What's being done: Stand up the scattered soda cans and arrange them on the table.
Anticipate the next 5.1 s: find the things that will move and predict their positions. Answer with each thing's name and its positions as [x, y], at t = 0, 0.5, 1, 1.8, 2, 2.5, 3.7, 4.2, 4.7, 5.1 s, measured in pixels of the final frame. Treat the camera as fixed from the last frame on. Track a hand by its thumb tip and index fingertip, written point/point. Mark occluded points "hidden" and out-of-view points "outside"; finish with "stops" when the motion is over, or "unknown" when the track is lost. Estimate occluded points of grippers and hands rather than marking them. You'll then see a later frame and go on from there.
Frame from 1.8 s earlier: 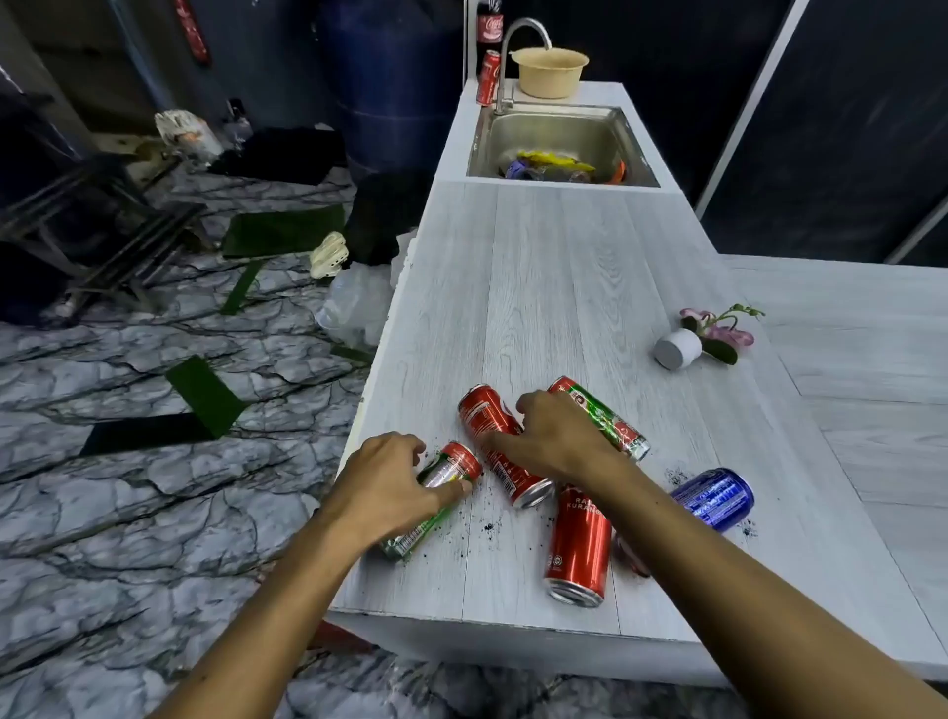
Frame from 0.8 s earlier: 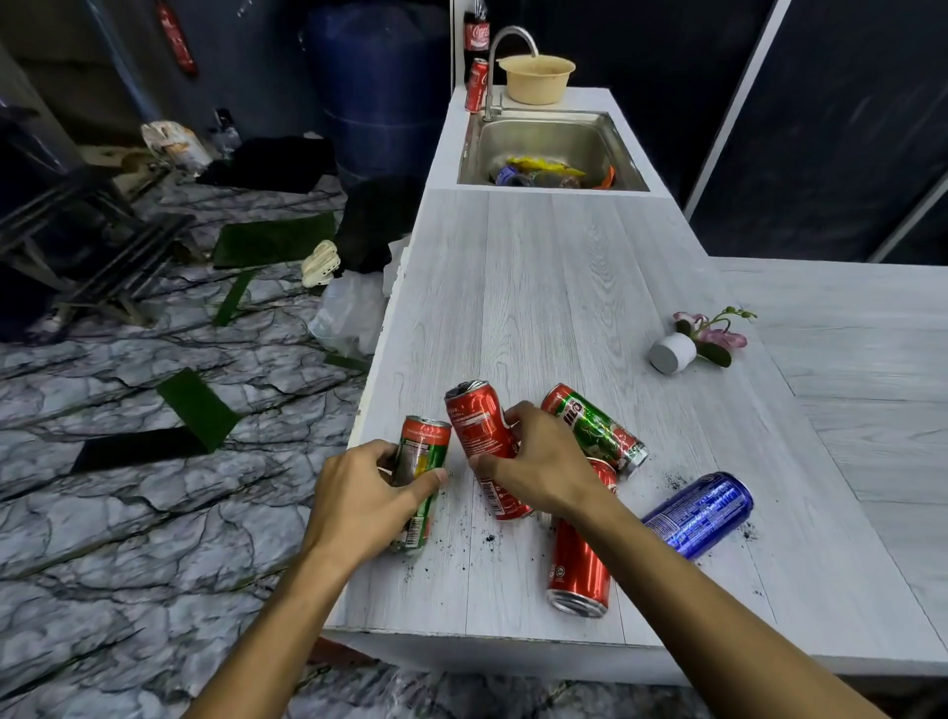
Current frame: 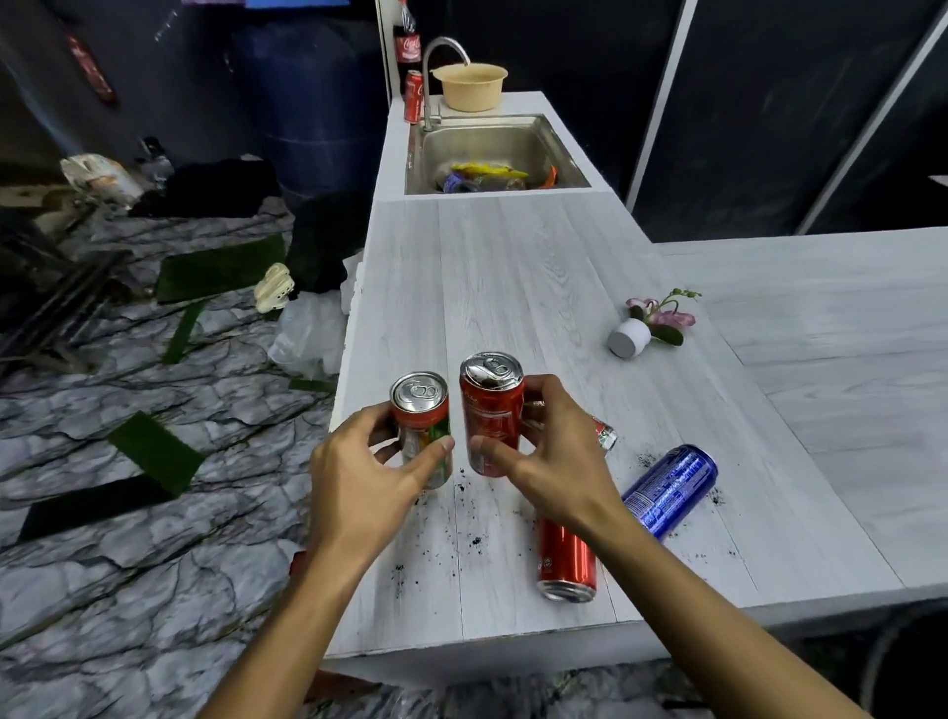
green Milo can: [424, 430] [537, 363] [673, 341] [781, 288] [788, 279] [801, 271] [801, 288] stops
red Coca-Cola can: [492, 414] [610, 368] [741, 347] [840, 299] [847, 288] [859, 275] [851, 285] stops
left hand: [450, 437]/[410, 405] [569, 380]/[532, 340] [704, 353]/[671, 317] [814, 294]/[773, 268] [822, 284]/[781, 262] [834, 273]/[791, 252] [828, 301]/[766, 278] [842, 346]/[806, 319] [830, 364]/[803, 335] [795, 382]/[770, 350]
right hand: [473, 440]/[510, 391] [590, 389]/[633, 343] [723, 367]/[766, 328] [827, 309]/[865, 285] [835, 295]/[869, 273] [844, 282]/[882, 260] [849, 300]/[877, 289] [859, 335]/[864, 318] [848, 369]/[853, 345] [816, 398]/[825, 371]

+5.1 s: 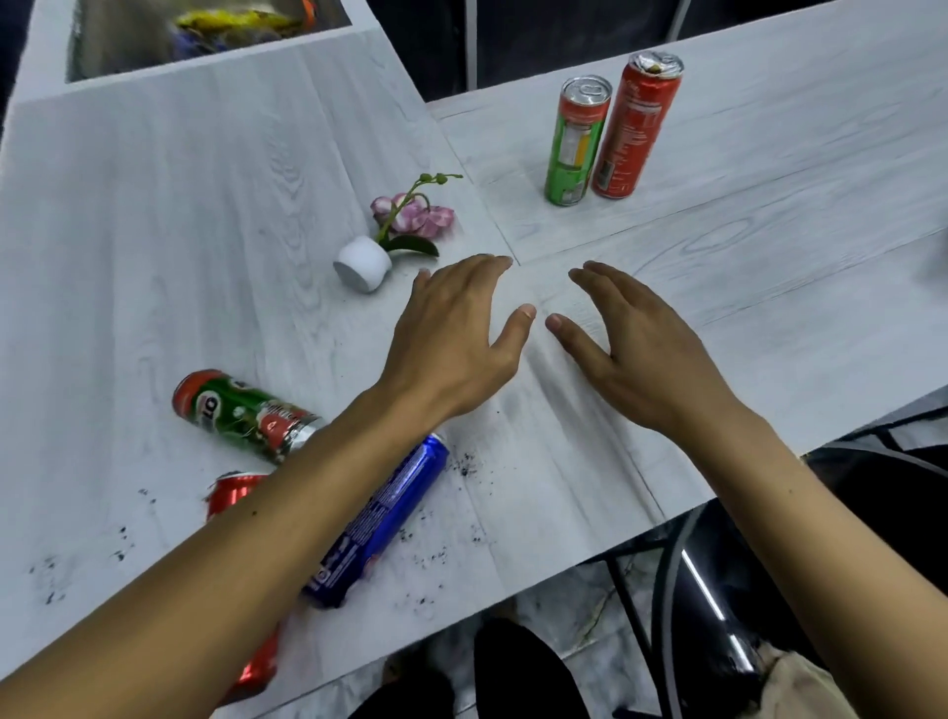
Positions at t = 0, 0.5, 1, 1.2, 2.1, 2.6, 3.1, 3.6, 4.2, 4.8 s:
red Coca-Cola can: [241, 571] [241, 571] [241, 571] [241, 571] [243, 582] [229, 596] [216, 584] [324, 486] [508, 323] [604, 169]
blue Pepsi can: [381, 519] [381, 519] [381, 519] [381, 519] [385, 500] [383, 515] [383, 517] [456, 439] [600, 308] [682, 154]
left hand: [527, 303]/[506, 256] [394, 417]/[373, 355] [263, 525]/[237, 469] [239, 540]/[209, 502] [267, 552]/[225, 558] [236, 583]/[210, 539] [236, 616]/[190, 527] [350, 534]/[283, 451] [537, 354]/[481, 293] [636, 184]/[575, 143]
right hand: [556, 319]/[579, 269] [436, 429]/[483, 369] [360, 484]/[438, 520] [351, 494]/[415, 572] [336, 496]/[395, 508] [329, 537]/[392, 529] [320, 589]/[397, 500] [402, 507]/[472, 413] [571, 343]/[630, 274] [663, 169]/[721, 119]

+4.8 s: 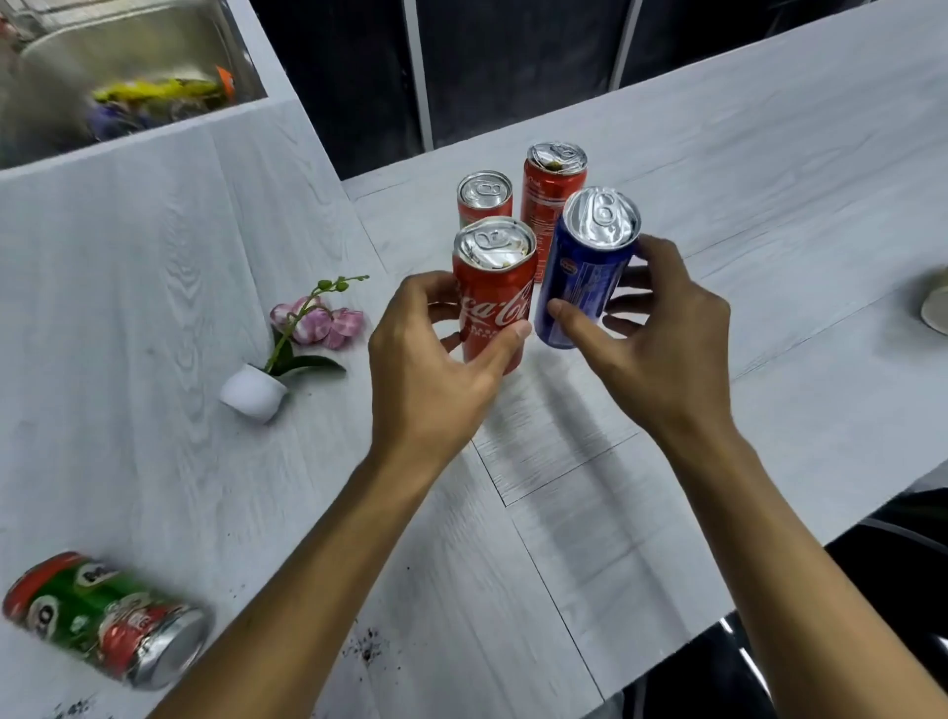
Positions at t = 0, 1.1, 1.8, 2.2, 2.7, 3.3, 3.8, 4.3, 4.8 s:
red Coca-Cola can: [495, 297] [519, 267] stops
green Milo can: [107, 618] [107, 618] [107, 618] [107, 618] [107, 618] [107, 618] [107, 618] [107, 618] [86, 613]
left hand: [528, 318]/[459, 270] [548, 283]/[485, 251] [529, 326]/[466, 287] [522, 379]/[489, 327] [501, 458]/[488, 382] [226, 661]/[224, 548] outside outside outside
right hand: [558, 297]/[620, 233] [569, 276]/[614, 222] [592, 311]/[630, 270] [590, 370]/[616, 317] [544, 464]/[573, 386] [284, 668]/[340, 543] outside/[87, 598] [9, 705]/[95, 585] [67, 665]/[101, 594]

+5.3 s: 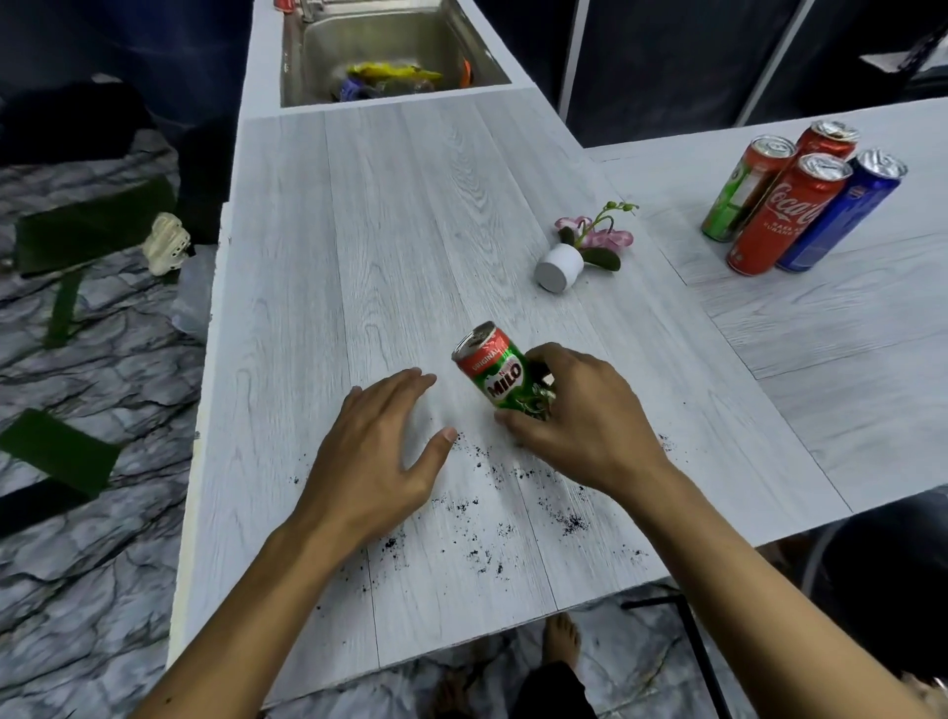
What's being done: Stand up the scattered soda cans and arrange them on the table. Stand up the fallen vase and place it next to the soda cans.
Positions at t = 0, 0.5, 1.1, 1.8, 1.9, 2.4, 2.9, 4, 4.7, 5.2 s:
green Milo can: [505, 377] [617, 390] [775, 361] [862, 288] [870, 273] [876, 251] [872, 257] stops
left hand: [452, 429]/[434, 370] [533, 422]/[518, 355] [691, 380]/[680, 314] [792, 322]/[775, 267] [802, 316]/[781, 263] [815, 307]/[789, 259] [816, 307]/[790, 261] [805, 337]/[788, 287] [607, 352]/[587, 302] [515, 323]/[494, 276]
right hand: [497, 409]/[524, 360] [596, 424]/[632, 372] [749, 390]/[794, 349] [840, 306]/[883, 272] [849, 292]/[893, 260] [861, 263]/[903, 237] [856, 269]/[894, 245] [856, 338]/[867, 309] [656, 358]/[667, 317] [568, 308]/[592, 276]

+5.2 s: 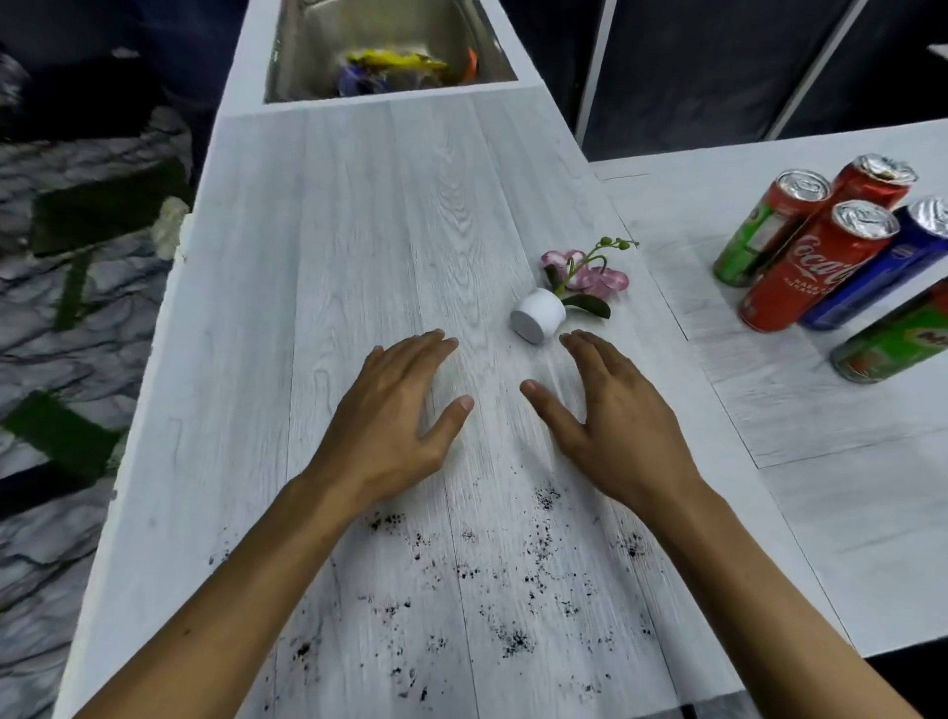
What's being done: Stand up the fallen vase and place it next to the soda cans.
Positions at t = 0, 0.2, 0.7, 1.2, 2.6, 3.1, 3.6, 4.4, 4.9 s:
small white vase with pink flowers: [538, 316] [538, 316] [536, 316] [537, 315] [586, 330] [663, 302] [670, 279] [647, 281] [647, 281]
left hand: [468, 397]/[452, 334] [463, 381]/[449, 322] [466, 369]/[454, 315] [471, 364]/[461, 315] [503, 373]/[502, 328] [577, 356]/[571, 309] [611, 346]/[596, 297] [605, 345]/[590, 296] [628, 344]/[612, 293]
right hand: [530, 383]/[569, 337] [530, 337]/[567, 316] [545, 286]/[574, 336] [533, 279]/[559, 324] [572, 331]/[600, 317] [654, 294]/[686, 284] [664, 274]/[690, 266] [641, 286]/[671, 268] [673, 319]/[696, 288]

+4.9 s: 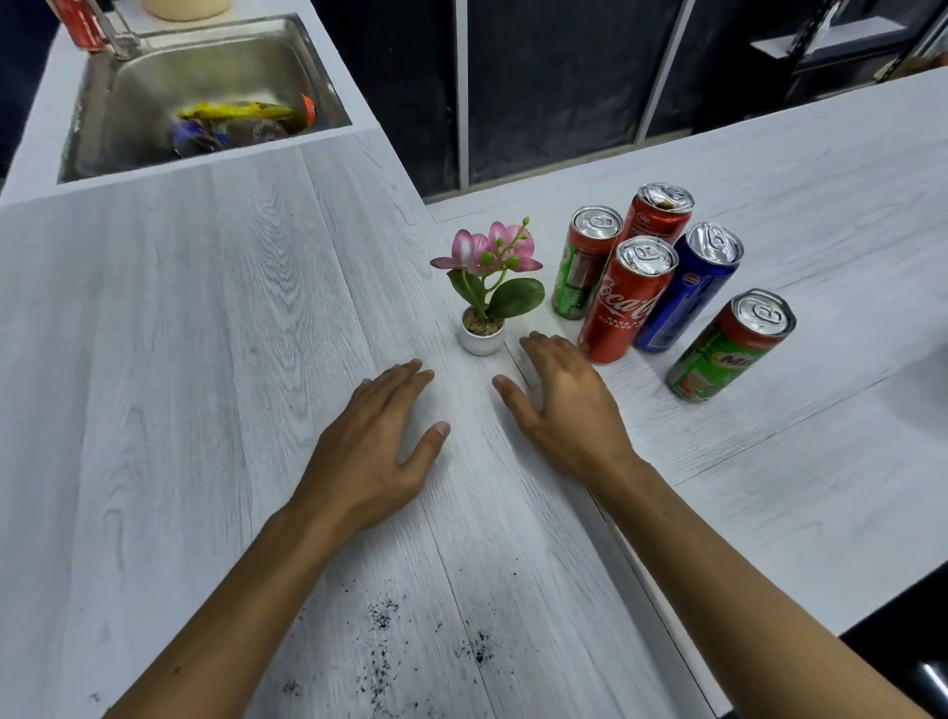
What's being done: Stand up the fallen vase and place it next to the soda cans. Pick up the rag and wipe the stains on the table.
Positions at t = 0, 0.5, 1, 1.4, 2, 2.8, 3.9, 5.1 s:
left hand: [446, 421]/[430, 362] [467, 436]/[450, 372] [493, 474]/[479, 405] [561, 574]/[560, 489] outside outside outside outside
right hand: [500, 377]/[526, 335] [494, 425]/[504, 362] [519, 473]/[534, 403] [597, 580]/[622, 503] outside outside outside outside

